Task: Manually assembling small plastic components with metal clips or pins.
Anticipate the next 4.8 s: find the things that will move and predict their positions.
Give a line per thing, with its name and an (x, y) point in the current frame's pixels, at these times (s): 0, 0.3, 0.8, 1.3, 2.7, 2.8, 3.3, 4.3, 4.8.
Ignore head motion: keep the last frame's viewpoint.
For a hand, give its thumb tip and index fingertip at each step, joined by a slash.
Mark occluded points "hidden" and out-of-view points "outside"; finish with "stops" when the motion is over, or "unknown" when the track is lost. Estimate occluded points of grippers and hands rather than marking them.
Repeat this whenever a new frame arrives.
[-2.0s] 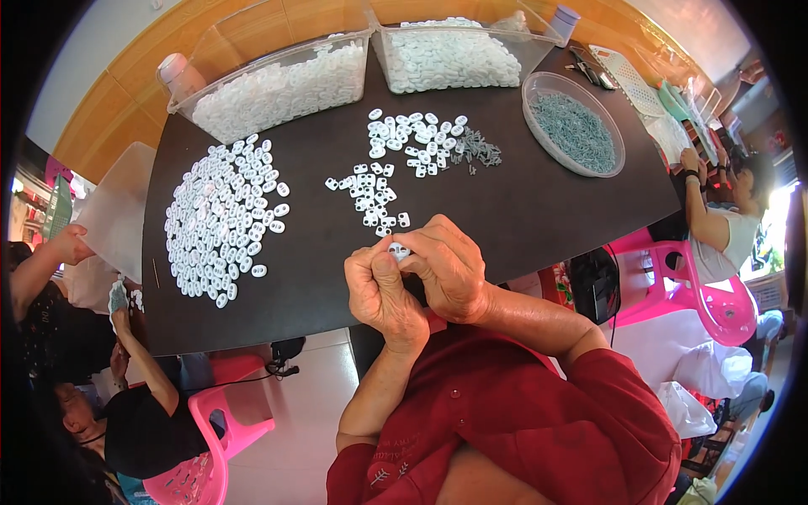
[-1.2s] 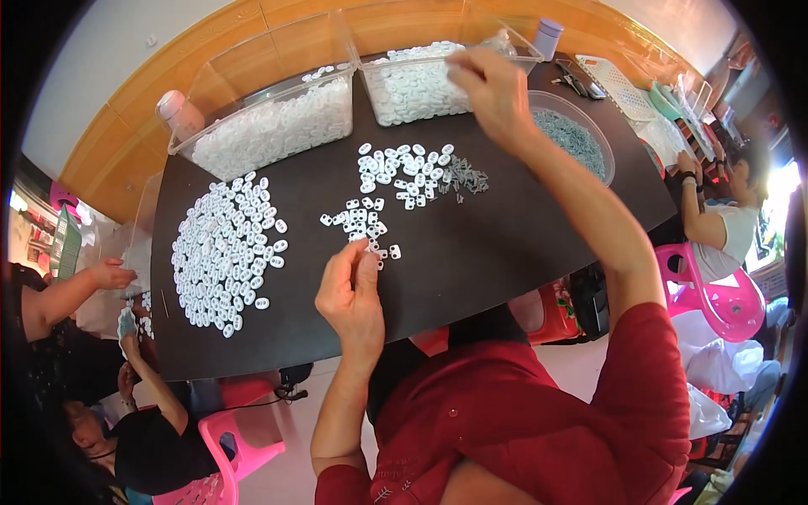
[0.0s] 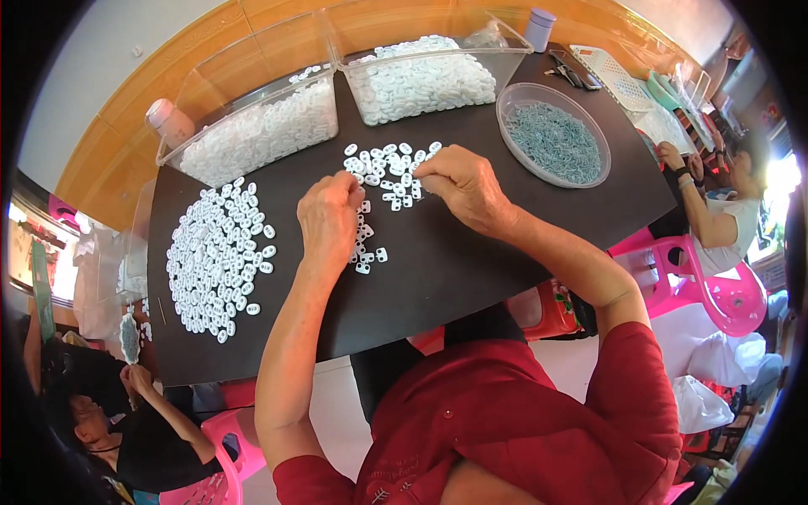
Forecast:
white two-hole plastic insert: hidden (392, 227) (394, 265) (384, 270) stops
left hand: (359, 195)/(353, 192) (394, 233)/(389, 226) (392, 259)/(389, 252) (389, 269)/(388, 263) (383, 270)/(385, 263) (384, 270)/(386, 264) (386, 274)/(387, 271) (381, 270)/(385, 265) (381, 271)/(386, 265)
right hand: (427, 180)/(423, 173) (406, 228)/(406, 225) (407, 260)/(407, 259) (433, 197)/(434, 193) (403, 264)/(399, 253) (402, 266)/(399, 254) (399, 272)/(395, 259) (393, 265)/(389, 259) (404, 248)/(399, 245)

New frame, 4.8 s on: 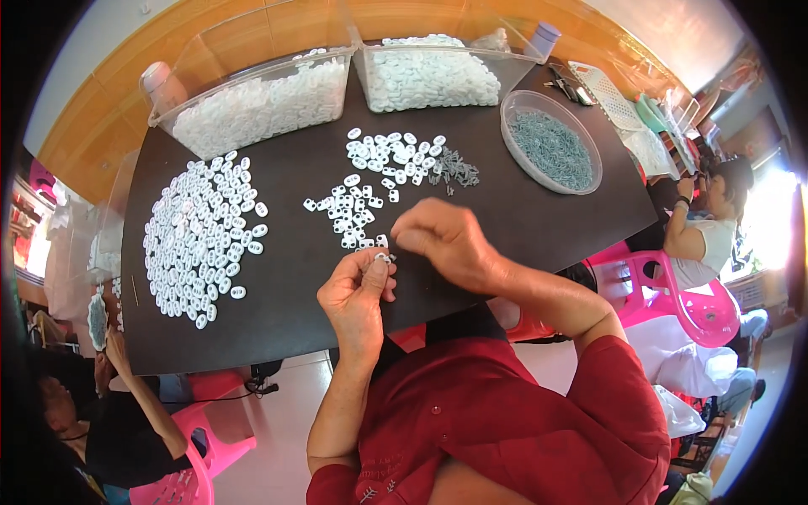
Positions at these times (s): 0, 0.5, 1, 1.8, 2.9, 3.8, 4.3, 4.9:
right hand: (407, 235)/(401, 232) (415, 175)/(405, 176) (411, 211)/(403, 203) (405, 251)/(405, 243) (391, 266)/(388, 253) (392, 255)/(389, 252) (415, 181)/(418, 180) (416, 200)/(413, 200)

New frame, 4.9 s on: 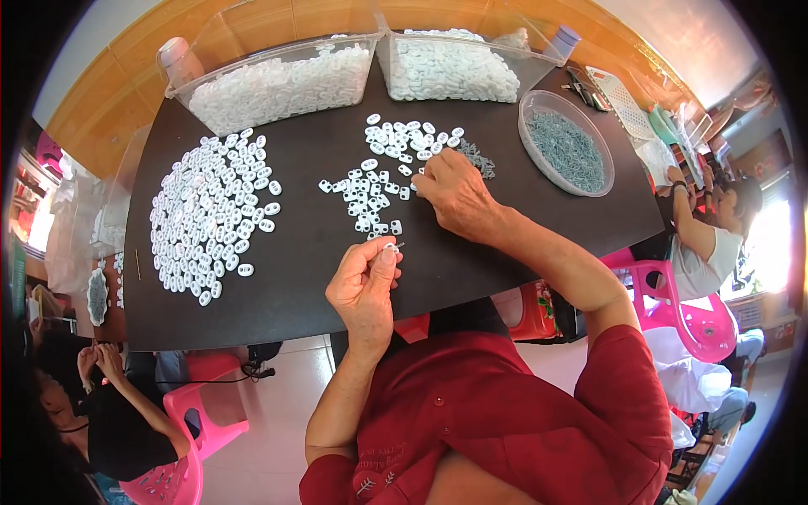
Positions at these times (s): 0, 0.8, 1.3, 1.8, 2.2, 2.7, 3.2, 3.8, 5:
white oval plastic shell: (415, 184) (411, 220) (406, 244) (403, 240) (408, 241) (407, 231) (399, 232) (398, 237) (394, 242)
right hand: (430, 189)/(428, 190) (419, 216)/(407, 215) (413, 243)/(405, 237) (411, 244)/(400, 233) (413, 243)/(404, 232) (412, 231)/(403, 227) (409, 230)/(396, 224) (407, 231)/(396, 227) (410, 238)/(393, 232)

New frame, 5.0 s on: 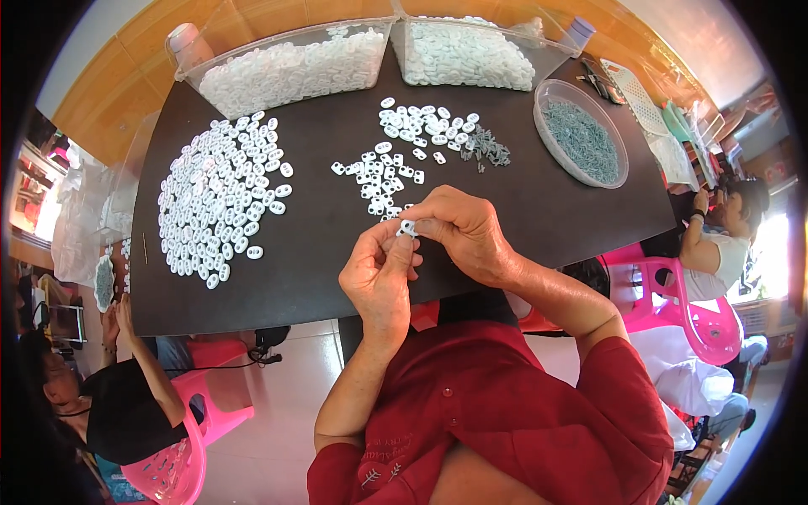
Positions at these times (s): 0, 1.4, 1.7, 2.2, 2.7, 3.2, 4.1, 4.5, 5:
white two-hole plastic insert: (404, 234) (416, 235) (422, 237) (424, 242) (421, 250) (413, 247) (409, 246) (415, 248) (415, 250)
white oval plastic shell: (408, 226) (411, 227) (417, 230) (419, 235) (418, 242) (414, 236) stops
left hand: (406, 236)/(403, 223) (402, 229)/(404, 221) (408, 233)/(410, 222) (416, 245)/(407, 223) (407, 250)/(405, 231) (397, 243)/(397, 227) (409, 250)/(395, 226) (402, 249)/(396, 228) (407, 255)/(396, 231)
right hand: (423, 222)/(407, 216) (420, 247)/(421, 217) (425, 243)/(424, 219) (427, 246)/(427, 222) (423, 258)/(426, 229) (422, 250)/(419, 224) (425, 246)/(413, 226) (418, 255)/(415, 224) (424, 245)/(414, 230)

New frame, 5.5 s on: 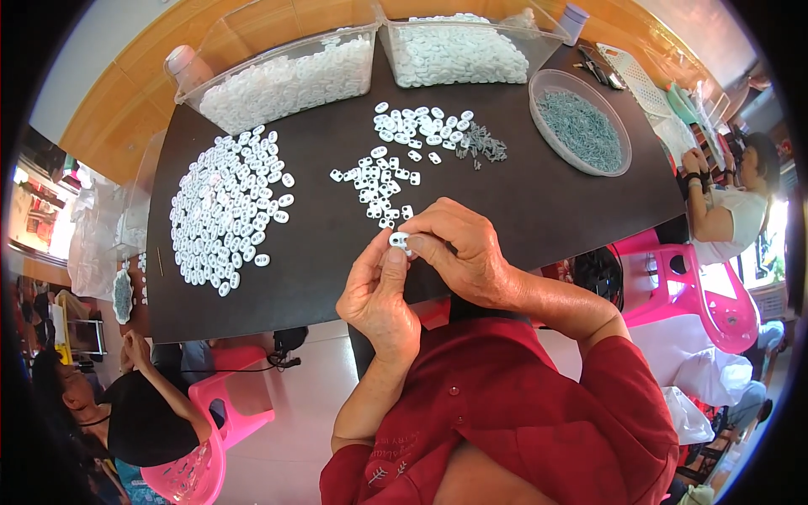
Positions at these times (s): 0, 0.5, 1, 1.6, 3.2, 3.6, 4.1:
white oval plastic shell: (399, 239) (397, 238) (398, 242) (401, 245) (402, 250) (400, 244) (457, 95)
right hand: (415, 240)/(409, 233) (411, 253)/(403, 231) (411, 255)/(403, 232) (411, 258)/(404, 236) (405, 254)/(406, 239) (408, 248)/(408, 235) (468, 95)/(465, 86)

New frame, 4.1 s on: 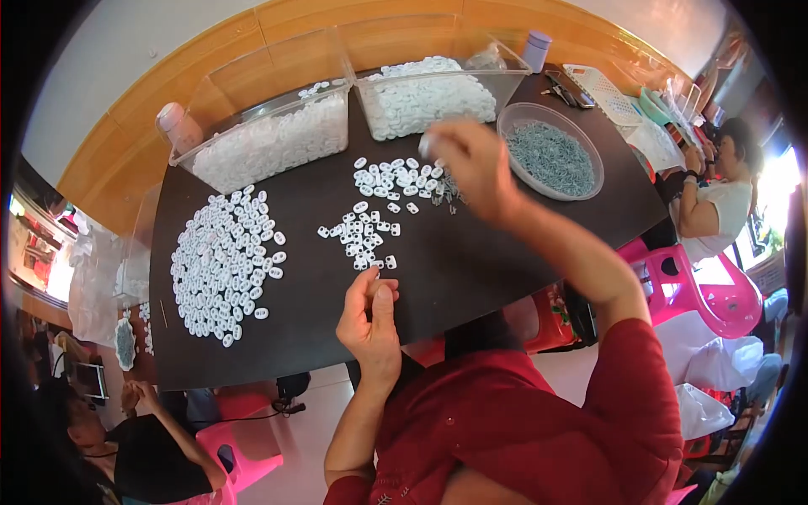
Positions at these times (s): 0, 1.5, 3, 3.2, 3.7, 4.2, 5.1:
left hand: (382, 286)/(375, 268) (370, 262)/(374, 251) (413, 282)/(409, 281) (417, 287)/(416, 289) (418, 285)/(421, 285) (416, 286)/(419, 281) unknown
right hand: (437, 145)/(434, 137) (367, 201)/(369, 197) (425, 288)/(423, 281) (431, 296)/(434, 289) (470, 212)/(465, 210) (449, 211)/(449, 208) (442, 213)/(441, 209)

